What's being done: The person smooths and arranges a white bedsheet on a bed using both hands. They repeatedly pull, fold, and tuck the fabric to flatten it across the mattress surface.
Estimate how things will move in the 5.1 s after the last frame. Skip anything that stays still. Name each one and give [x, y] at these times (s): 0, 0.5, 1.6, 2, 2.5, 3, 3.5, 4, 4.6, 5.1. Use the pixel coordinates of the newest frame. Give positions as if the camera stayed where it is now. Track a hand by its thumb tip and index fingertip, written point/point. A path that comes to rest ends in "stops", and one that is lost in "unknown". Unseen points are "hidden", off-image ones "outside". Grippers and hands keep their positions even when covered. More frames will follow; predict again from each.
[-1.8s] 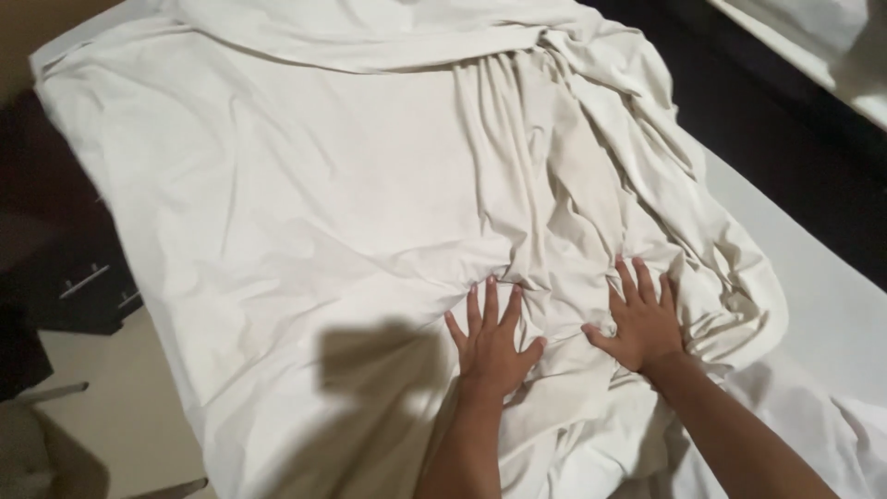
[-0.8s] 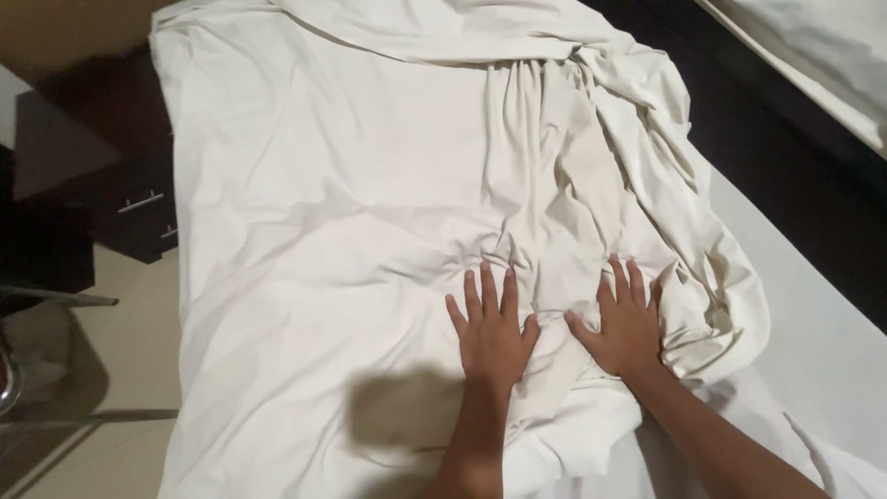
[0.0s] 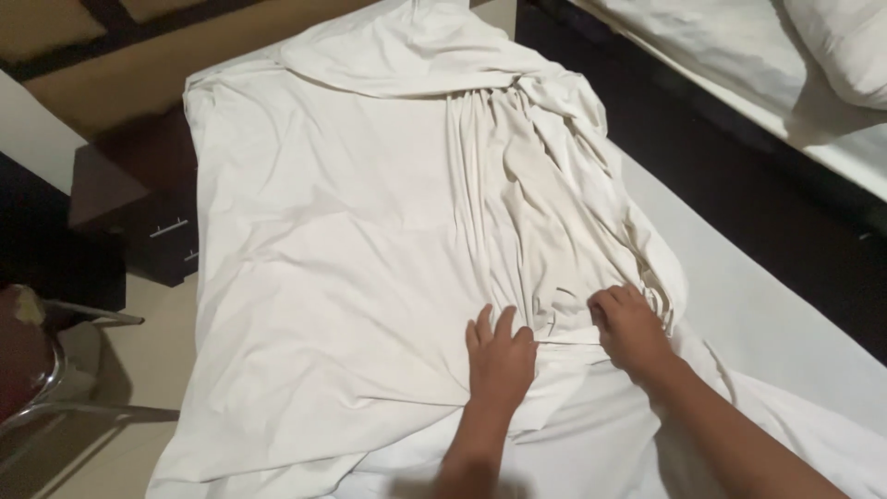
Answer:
off-white bedsheet: [423, 229] [441, 229] [451, 246] [447, 254] [452, 246] [428, 259] [431, 244] [442, 261] [434, 270] [400, 266]
left hand: [540, 351]/[529, 338] [562, 381]/[567, 364] [528, 440]/[535, 431] [473, 451]/[460, 415] [470, 446]/[457, 387] [472, 460]/[445, 406] [437, 452]/[433, 420] [428, 497]/[426, 481] outside outside/[345, 449]
right hand: [594, 314]/[593, 306] [657, 360]/[647, 330] [722, 423]/[740, 401] [733, 430]/[746, 402] [737, 417]/[749, 400] unknown

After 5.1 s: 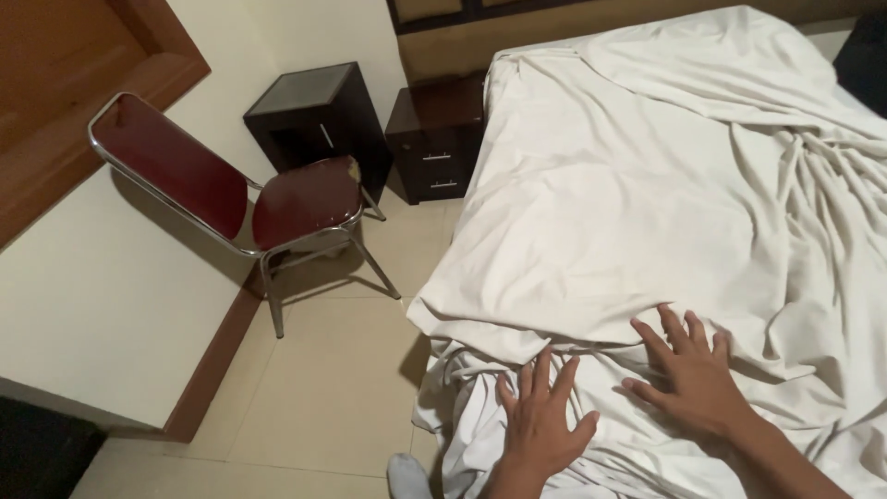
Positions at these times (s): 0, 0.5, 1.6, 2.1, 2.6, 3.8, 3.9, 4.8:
off-white bedsheet: [686, 229] [675, 221] [690, 248] [689, 244] [688, 241] [691, 233] [695, 232] [702, 232]
left hand: [597, 418]/[571, 359] [577, 389]/[568, 380] [577, 456]/[565, 456] [580, 432]/[575, 390] [575, 408]/[571, 404] [604, 423]/[596, 394] [621, 419]/[611, 380] [628, 400]/[611, 395]
right hand: [627, 388]/[632, 322] [641, 384]/[657, 360] [631, 463]/[639, 458] [625, 428]/[643, 376] [630, 403]/[636, 394] [661, 393]/[664, 355] [673, 391]/[674, 345] [704, 380]/[704, 383]

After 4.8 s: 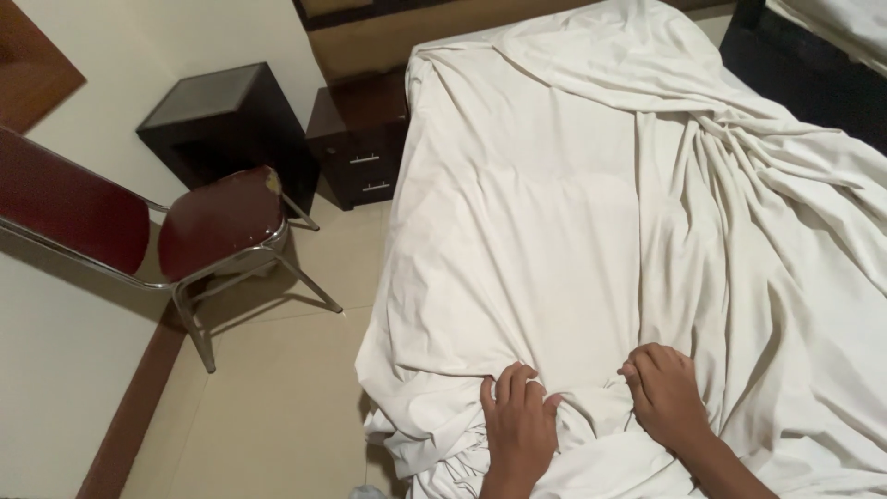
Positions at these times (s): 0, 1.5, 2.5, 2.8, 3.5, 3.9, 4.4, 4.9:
off-white bedsheet: [610, 222] [605, 227] [618, 227] [619, 229] [621, 232] [620, 234] [618, 235] [626, 240]
left hand: [558, 400]/[542, 396] [616, 382]/[593, 323] [610, 372]/[595, 335] [611, 374]/[595, 336] [613, 376]/[599, 340] [609, 375]/[597, 339] [606, 375]/[594, 339] [606, 387]/[592, 352]
right hand: [627, 367]/[627, 369] [634, 358]/[647, 313] [644, 359]/[655, 318] stops

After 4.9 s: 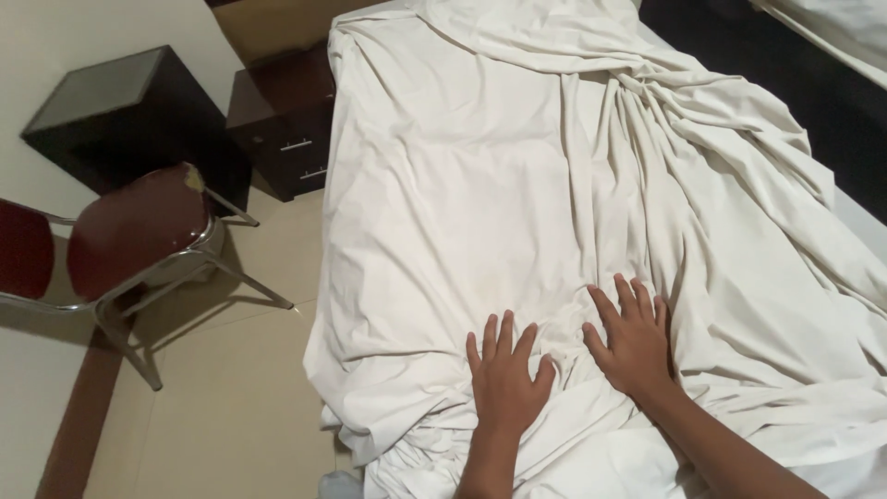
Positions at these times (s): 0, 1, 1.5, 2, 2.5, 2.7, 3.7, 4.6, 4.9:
off-white bedsheet: [554, 208] [563, 213] [583, 196] [590, 202] [590, 213] [595, 218] [559, 206] [563, 206] [555, 210]
left hand: [546, 358]/[531, 326] [589, 392]/[570, 350] [677, 354]/[684, 324] [667, 351]/[673, 346] [676, 385]/[668, 375] [660, 401]/[650, 387] [494, 413]/[478, 377] [492, 419]/[485, 410] [479, 424]/[457, 392]
right hand: [586, 328]/[593, 286] [726, 350]/[738, 305] [769, 350]/[788, 316] [770, 347]/[773, 337] [849, 368]/[861, 360] outside [534, 403]/[536, 386] [537, 387]/[549, 388] [509, 407]/[507, 366]

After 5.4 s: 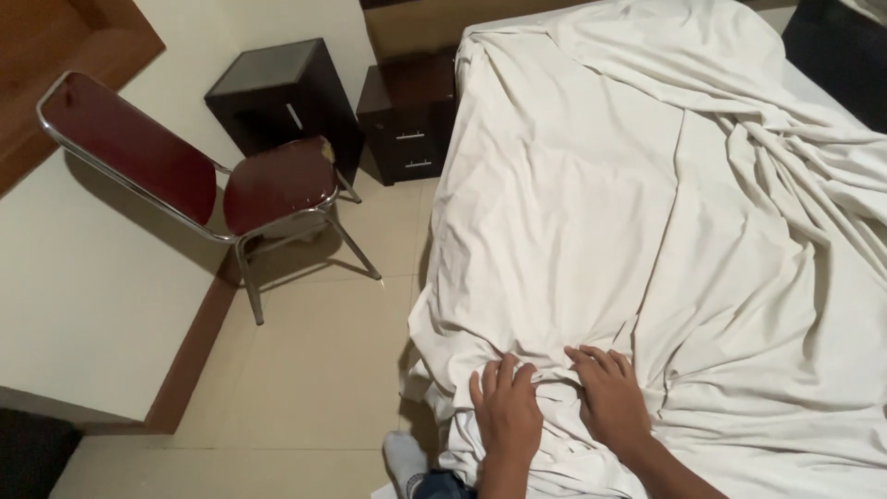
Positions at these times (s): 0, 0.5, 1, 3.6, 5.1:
off-white bedsheet: [665, 215] [662, 229] [663, 227] [608, 230] [608, 230]
left hand: [533, 389]/[531, 366] [531, 398]/[527, 392] [529, 408]/[524, 394] [345, 347]/[341, 311] outside/[244, 435]
right hand: [582, 388]/[569, 354] [579, 387]/[571, 360] [574, 389]/[570, 366] [434, 372]/[460, 325] outside/[510, 480]

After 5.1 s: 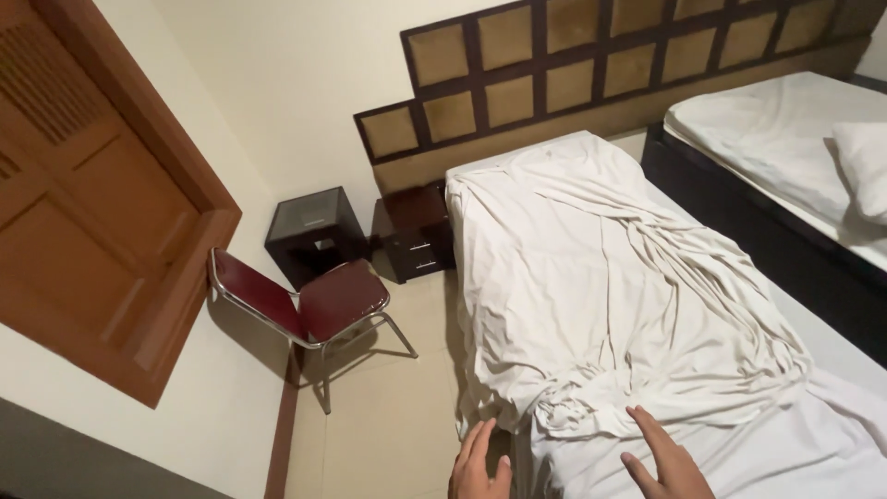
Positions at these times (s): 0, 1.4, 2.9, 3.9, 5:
left hand: [504, 461]/[491, 419] outside outside outside outside
right hand: [625, 453]/[631, 407] outside outside outside outside

